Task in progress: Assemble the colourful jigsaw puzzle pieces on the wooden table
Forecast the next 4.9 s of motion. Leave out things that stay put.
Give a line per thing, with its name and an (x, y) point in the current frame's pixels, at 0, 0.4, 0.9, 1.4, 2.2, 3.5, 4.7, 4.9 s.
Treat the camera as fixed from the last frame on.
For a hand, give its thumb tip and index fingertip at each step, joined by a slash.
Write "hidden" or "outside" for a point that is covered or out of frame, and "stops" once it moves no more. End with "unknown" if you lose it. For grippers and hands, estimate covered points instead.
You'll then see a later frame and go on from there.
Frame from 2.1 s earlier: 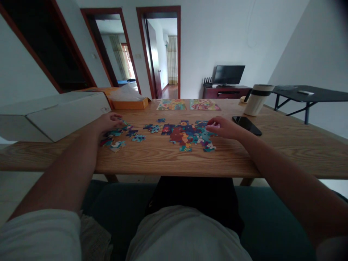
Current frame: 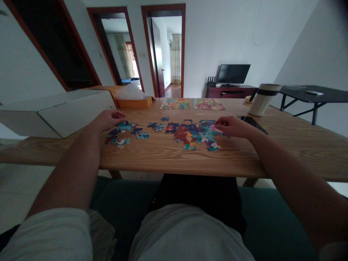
teal puzzle piece with white figure: (122, 143) (122, 143) (122, 143) (124, 142) (139, 158) (223, 146) stops
red and teal puzzle piece: (111, 140) (111, 140) (111, 140) (118, 144) (132, 151) hidden (137, 154) (137, 154)
light turquoise puzzle piece: (125, 127) (126, 125) (130, 123) (133, 125) stops
left hand: (130, 121)/(126, 119) (129, 117)/(125, 116) (129, 118)/(127, 115) (117, 148)/(118, 143) (132, 174)/(138, 162) (209, 142)/(208, 142) (210, 151)/(226, 154) (211, 151)/(225, 153)
right hand: (214, 127)/(216, 129) (215, 128)/(216, 129) (214, 127)/(216, 129) (218, 123)/(219, 124) (221, 118)/(223, 119) (219, 144)/(218, 142) (218, 146)/(226, 143) (216, 145)/(225, 142)

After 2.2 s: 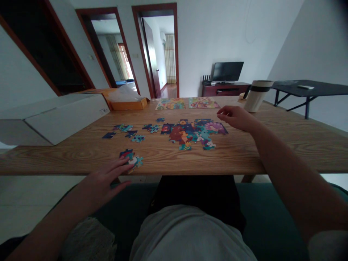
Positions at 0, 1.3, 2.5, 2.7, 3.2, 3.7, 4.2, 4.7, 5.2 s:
teal puzzle piece with white figure: (134, 162) (219, 145) (221, 145) (222, 145) (222, 145) (217, 144) stops
red and teal puzzle piece: (127, 154) hidden (130, 158) (130, 158) (130, 158) (130, 158) (130, 163) (102, 135) (111, 137)
left hand: (128, 178)/(134, 166) (205, 141)/(204, 141) (206, 150)/(223, 152) (207, 150)/(222, 152) (208, 149)/(220, 152) (190, 106)/(193, 103) (129, 178)/(137, 161) (106, 137)/(106, 134) unknown
right hand: (216, 116)/(218, 117) (215, 142)/(215, 141) (214, 144)/(223, 141) (213, 144)/(221, 140) (213, 143)/(221, 139) (214, 124)/(220, 126) (214, 126)/(219, 129) (213, 128)/(218, 130) (213, 129)/(216, 130)

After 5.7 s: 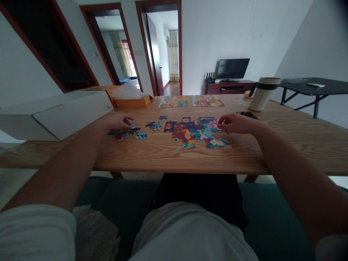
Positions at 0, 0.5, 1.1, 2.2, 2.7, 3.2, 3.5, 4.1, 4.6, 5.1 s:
light turquoise puzzle piece: (131, 125) (131, 121) (194, 119) (199, 123) (203, 121) (203, 129) (204, 128) (215, 132) (216, 132) (212, 132)
left hand: (135, 130)/(134, 120) (137, 124)/(137, 114) (195, 120)/(197, 115) (198, 129)/(196, 127) (198, 133)/(200, 120) (201, 133)/(204, 128) (201, 133)/(203, 126) (200, 131)/(201, 127) (200, 133)/(201, 130) (200, 133)/(201, 130)
right hand: (216, 127)/(219, 128) (216, 127)/(219, 129) (203, 128)/(201, 127) (202, 128)/(202, 129) (208, 121)/(207, 123) (207, 135)/(208, 137) (207, 135)/(210, 138) (217, 132)/(223, 134) (218, 132)/(221, 133) (218, 136)/(218, 133)

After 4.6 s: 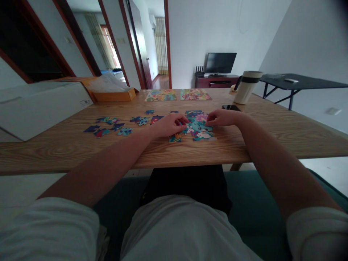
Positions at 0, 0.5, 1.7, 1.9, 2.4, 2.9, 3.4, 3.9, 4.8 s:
left hand: (187, 127)/(188, 124) (187, 128)/(188, 125) (186, 129)/(188, 128) (187, 135)/(189, 130) (177, 145)/(185, 131) (175, 143)/(182, 131) (176, 142)/(182, 131) (155, 106)/(155, 99) (104, 122)/(104, 120)
right hand: (205, 126)/(208, 126) (205, 129)/(205, 127) (204, 132)/(204, 128) (204, 132)/(203, 128) (201, 131)/(200, 122) (204, 128)/(204, 121) (210, 107)/(212, 107) (212, 105)/(214, 106) (212, 108)/(214, 109)

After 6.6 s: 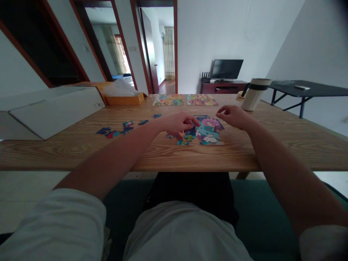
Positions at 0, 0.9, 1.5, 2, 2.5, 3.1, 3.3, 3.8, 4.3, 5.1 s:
navy puzzle piece with green leaves: (190, 133) (193, 139) (192, 140) (170, 140) (174, 141) (173, 141) (172, 141) (166, 143) (183, 133) (222, 130)
left hand: (194, 129)/(199, 129) (193, 145)/(195, 138) (192, 145)/(193, 134) (168, 144)/(171, 135) (170, 146)/(174, 139) (169, 146)/(172, 139) (169, 146)/(171, 139) (163, 150)/(163, 140) (179, 136)/(178, 133) (212, 131)/(211, 128)
right hand: (217, 115)/(218, 117) (216, 116)/(218, 117) (216, 116)/(217, 117) (216, 117)/(217, 118) (215, 119)/(216, 120) (215, 119)/(216, 120) (215, 119)/(216, 120) (214, 119)/(216, 120) (212, 116)/(211, 118) (223, 128)/(220, 127)

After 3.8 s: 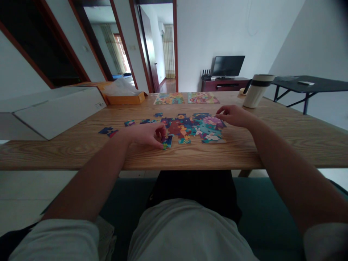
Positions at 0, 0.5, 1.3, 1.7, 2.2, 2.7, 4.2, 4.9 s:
navy puzzle piece with green leaves: (167, 142) (184, 131) (223, 128) (220, 129) (222, 129) (221, 128) (226, 132) (226, 132)
left hand: (164, 148)/(164, 139) (180, 135)/(178, 132) (213, 129)/(212, 126) (212, 132)/(212, 128) (212, 132)/(211, 130) (212, 132)/(212, 130) (131, 111)/(127, 112) (138, 119)/(138, 116)
right hand: (215, 117)/(217, 118) (212, 114)/(212, 115) (224, 126)/(221, 125) (223, 131)/(219, 127) (224, 133)/(219, 127) (222, 134)/(217, 129) (223, 130)/(224, 134) (226, 129)/(225, 129)

